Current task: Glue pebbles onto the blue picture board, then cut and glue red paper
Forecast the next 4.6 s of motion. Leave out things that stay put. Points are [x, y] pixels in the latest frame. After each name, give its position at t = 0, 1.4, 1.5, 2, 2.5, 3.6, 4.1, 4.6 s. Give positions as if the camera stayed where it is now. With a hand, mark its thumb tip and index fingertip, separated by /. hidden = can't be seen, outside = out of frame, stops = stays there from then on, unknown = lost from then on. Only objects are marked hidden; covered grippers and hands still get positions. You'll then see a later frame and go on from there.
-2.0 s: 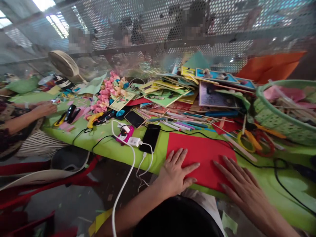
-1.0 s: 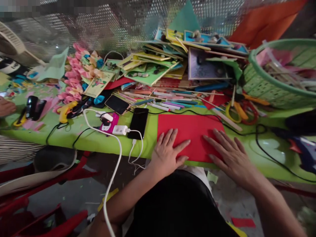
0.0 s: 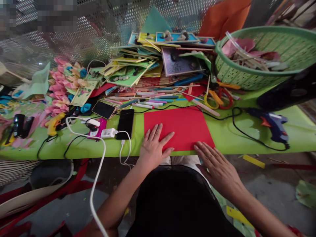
blue utility knife: [189, 80] [189, 80] [189, 80] [189, 80] [189, 80] hidden [198, 74] [246, 121]
left hand: [172, 147]/[174, 132] [160, 164]/[156, 146] [163, 160]/[159, 142] [169, 155]/[171, 139] [169, 153]/[173, 139] [172, 148]/[176, 135] [173, 148]/[176, 134] [177, 146]/[179, 131]
right hand: [198, 163]/[195, 147] [204, 161]/[203, 143] [203, 157]/[202, 139] [204, 138]/[201, 125] [218, 111]/[216, 103] [192, 81]/[189, 80] [208, 71]/[206, 73] [245, 127]/[245, 131]

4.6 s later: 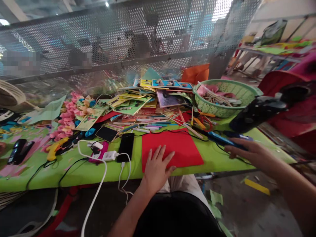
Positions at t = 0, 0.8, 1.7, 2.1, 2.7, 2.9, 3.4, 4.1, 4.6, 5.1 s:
blue utility knife: [223, 141] [236, 171] [238, 176] [234, 176] [235, 178] [234, 177] [230, 179] [217, 182] [215, 181] [210, 183]
left hand: [174, 166]/[175, 152] [186, 158]/[185, 144] unknown
right hand: [223, 146]/[226, 150] [239, 176]/[233, 167] [242, 181]/[233, 170] [238, 181]/[229, 170] [238, 183]/[228, 171] [239, 182]/[228, 171] [234, 185]/[225, 173] [222, 188]/[215, 176] [218, 187]/[211, 173] [214, 190]/[204, 173]

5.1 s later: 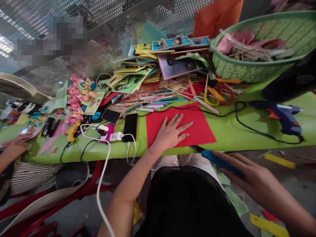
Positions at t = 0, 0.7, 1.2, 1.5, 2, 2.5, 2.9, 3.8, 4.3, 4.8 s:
blue utility knife: [220, 162] [205, 161] [200, 162] [199, 164] [194, 162] [187, 163] [182, 163] [179, 167] [204, 145] [168, 91]
left hand: [188, 135]/[192, 122] [185, 134]/[190, 122] [185, 135]/[190, 122] [186, 136]/[191, 123] [175, 136]/[179, 124] [175, 137]/[180, 123] [175, 137]/[180, 124] [175, 137]/[180, 124] [175, 138]/[177, 124] [175, 157]/[174, 134]
right hand: [223, 169]/[214, 152] [205, 166]/[197, 151] [201, 167]/[193, 152] [198, 170]/[191, 154] [193, 168]/[187, 153] [186, 170]/[180, 154] [181, 169]/[175, 155] [174, 171]/[168, 158] [200, 154]/[192, 138] [172, 94]/[165, 87]

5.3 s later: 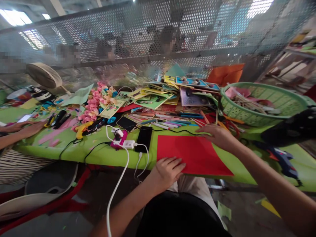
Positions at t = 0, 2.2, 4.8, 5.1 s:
red paper sheet: [192, 155] [217, 133] [195, 158] [195, 158]
right hand: [201, 132]/[196, 131] [243, 161]/[243, 150] [189, 111]/[186, 111] [184, 111]/[184, 110]

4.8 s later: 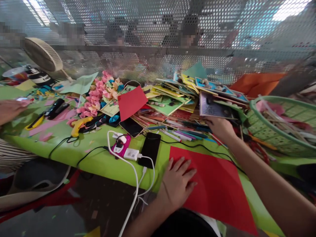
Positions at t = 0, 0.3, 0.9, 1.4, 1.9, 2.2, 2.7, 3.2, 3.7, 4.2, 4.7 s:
wooden chopstick: hidden hidden hidden hidden [215, 136] [209, 139] [208, 154] [221, 162] [229, 179] [248, 171] [223, 170]
wooden chopstick: hidden hidden hidden hidden hidden hidden hidden hidden hidden [249, 177] [224, 174]
clear plastic chopstick wrapper: hidden hidden hidden hidden [217, 138] [211, 140] [210, 155] [226, 165] [226, 184] outside hidden
left hand: [198, 183]/[198, 171] [198, 183]/[198, 170] [197, 183]/[198, 170] [203, 187]/[201, 169] [200, 141]/[204, 128] [190, 146]/[191, 142] [191, 160]/[191, 161] [210, 173]/[206, 181] [212, 188]/[208, 193] [150, 236]/[155, 232] [203, 189]/[204, 171]
right hand: [206, 121]/[202, 120] [200, 120]/[200, 119] [206, 120]/[205, 121] [225, 124]/[224, 126] [248, 144]/[243, 142] [239, 140]/[232, 137] [236, 143]/[227, 137] [246, 160]/[236, 161] [260, 181]/[247, 171] [301, 189]/[300, 187] [272, 188]/[271, 184]

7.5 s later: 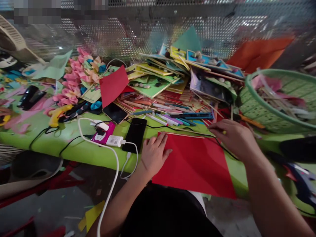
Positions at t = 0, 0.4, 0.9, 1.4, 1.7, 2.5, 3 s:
red paper sheet: [193, 163] [193, 163] [193, 163] [193, 163] [193, 163] [193, 163] [187, 156]
wooden chopstick: [208, 105] [208, 105] [208, 105] [208, 105] [204, 122] [212, 157] [208, 151]
right hand: [211, 128]/[207, 129] [209, 132]/[206, 133] [214, 132]/[210, 132] [210, 131]/[207, 134] [222, 138]/[219, 138] [218, 177]/[213, 170] [211, 171]/[211, 153]

